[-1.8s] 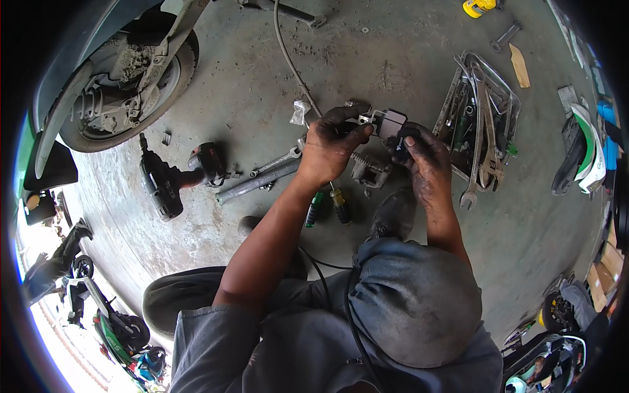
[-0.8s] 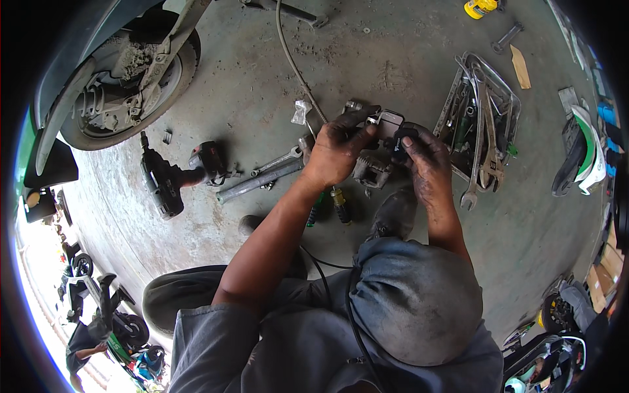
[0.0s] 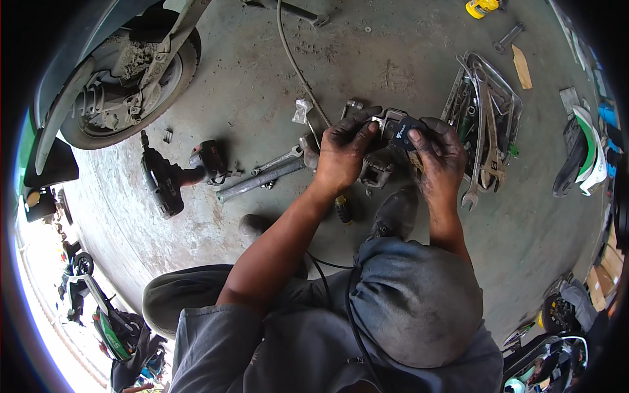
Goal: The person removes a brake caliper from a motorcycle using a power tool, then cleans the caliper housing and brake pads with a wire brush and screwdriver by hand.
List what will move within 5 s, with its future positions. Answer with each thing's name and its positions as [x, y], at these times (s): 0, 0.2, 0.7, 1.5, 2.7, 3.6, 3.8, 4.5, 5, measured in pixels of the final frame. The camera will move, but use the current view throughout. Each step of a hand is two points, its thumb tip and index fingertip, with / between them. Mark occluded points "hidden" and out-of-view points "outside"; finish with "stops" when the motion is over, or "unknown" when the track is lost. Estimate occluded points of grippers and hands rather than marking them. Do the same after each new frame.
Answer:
black brake pad: [407, 133] [401, 133] [396, 133] [403, 129] [437, 146] [78, 315] [89, 330] [84, 346] [93, 247]
metal caliper bracket with brake pad: [390, 121] [393, 119] [395, 119] [395, 121] [434, 140] [42, 282] [65, 319] [66, 340] [78, 234]
left hand: [376, 125]/[378, 114] [377, 127]/[383, 118] [375, 123]/[382, 118] [389, 136]/[387, 129] [380, 179]/[393, 155] [84, 232]/[81, 81] [82, 264]/[65, 102] [95, 317]/[49, 147] [96, 290]/[60, 141]
right hand: [413, 132]/[421, 123] [409, 132]/[416, 121] [403, 138]/[413, 129] [404, 136]/[415, 121] [442, 140]/[442, 133] unknown

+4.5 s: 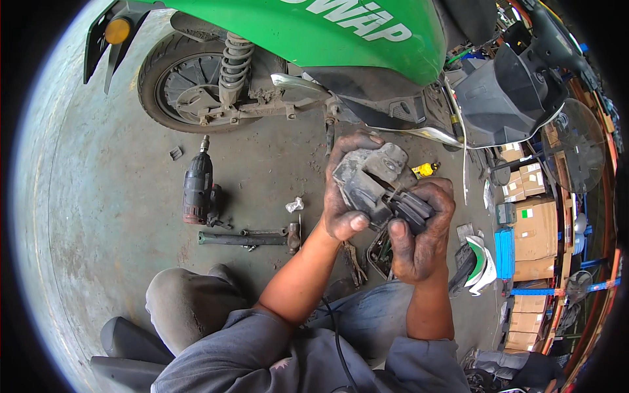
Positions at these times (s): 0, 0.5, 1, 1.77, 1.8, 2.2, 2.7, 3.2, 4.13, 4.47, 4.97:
grey brake caliper with hose: [369, 179] [360, 173] [361, 174] [363, 178] [364, 179] [376, 179] [299, 177] [312, 236] [348, 236] stops
black brake pad: [409, 213] [385, 195] [380, 192] [366, 190] [367, 191] [370, 194] [286, 173] hidden hidden hidden hidden
metal caliper bracket with brake pad: [415, 204] [389, 188] [386, 187] [374, 192] [375, 193] [378, 198] [291, 167] hidden hidden hidden hidden
left hand: [366, 217]/[366, 135] [354, 209]/[351, 132] [348, 199]/[367, 139] [334, 185]/[377, 148] [335, 184]/[377, 148] [340, 181]/[372, 140] [268, 165]/[300, 160] [302, 223]/[318, 225] [346, 216]/[339, 218] stops
right hand: [384, 225]/[417, 186] [387, 209]/[404, 192] [378, 214]/[406, 186] [372, 199]/[380, 142] [373, 199]/[381, 142] [382, 178]/[376, 139] [350, 235]/[354, 227] [346, 233]/[344, 230] [376, 238]/[371, 231] [431, 264]/[424, 261] [485, 304]/[480, 297]

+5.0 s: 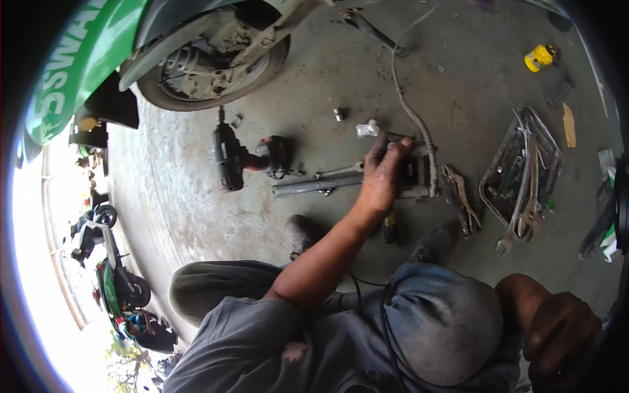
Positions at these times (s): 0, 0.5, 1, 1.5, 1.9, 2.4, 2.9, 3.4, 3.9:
grey brake caliper with hose: [415, 172] [410, 164] [389, 170] [411, 179] [406, 177] [419, 181] [405, 173] [418, 189] [411, 178]
metal retaining pin: hidden hidden hidden [447, 164] [431, 177] [447, 176] [436, 184] hidden hidden
left hand: [400, 141]/[405, 143] [402, 140]/[409, 144] [383, 139]/[400, 141] [402, 156]/[421, 160] [383, 131]/[423, 148] [404, 136]/[406, 146] [394, 135]/[415, 142] [406, 154]/[413, 159] [396, 143]/[408, 149]

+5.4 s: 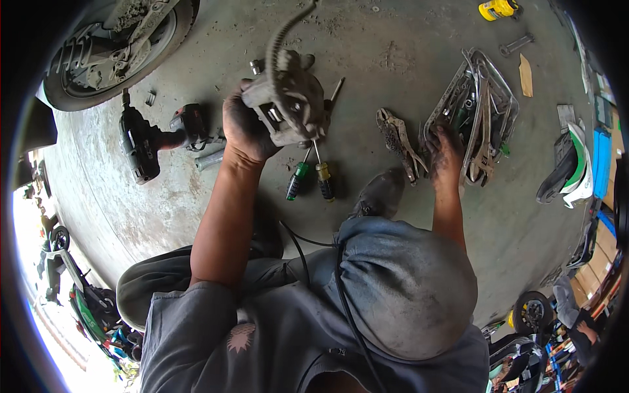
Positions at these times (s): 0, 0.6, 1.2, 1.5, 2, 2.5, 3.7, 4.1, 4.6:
grey brake caliper with hose: [288, 101] [226, 66] [166, 66] [121, 81] [126, 110] [138, 118] [208, 124] [325, 109] [275, 102]
locking pliers: [400, 142] [396, 138] [417, 84] [394, 96] [389, 107] stops
left hand: [249, 83]/[298, 58] [165, 79]/[247, 20] [100, 92]/[146, 31] [86, 91]/[110, 54] [83, 104]/[118, 62] [86, 106]/[115, 64] [199, 146]/[198, 96] [336, 179]/[293, 57] [277, 156]/[248, 59]
right hand: [436, 128]/[434, 121] [394, 156]/[410, 140] [410, 94]/[420, 94] [390, 105]/[410, 91] [309, 144]/[309, 104] [299, 138]/[288, 111] [298, 55]/[297, 50] [376, 131]/[394, 112] [398, 85]/[397, 74]

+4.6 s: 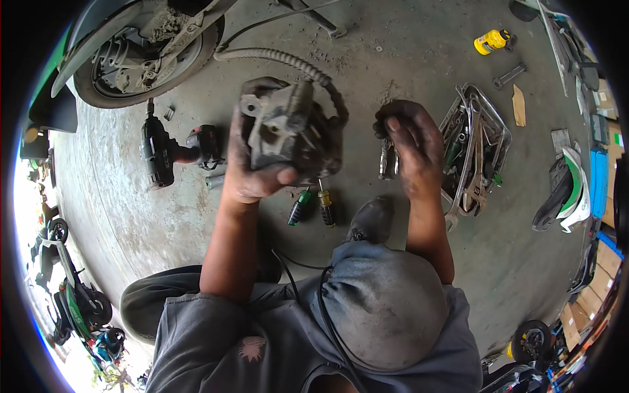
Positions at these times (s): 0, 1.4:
grey brake caliper with hose: [287, 130] [265, 137]
left hand: [286, 173]/[266, 91] [250, 158]/[260, 105]
right hand: [390, 120]/[390, 109] [330, 97]/[333, 92]

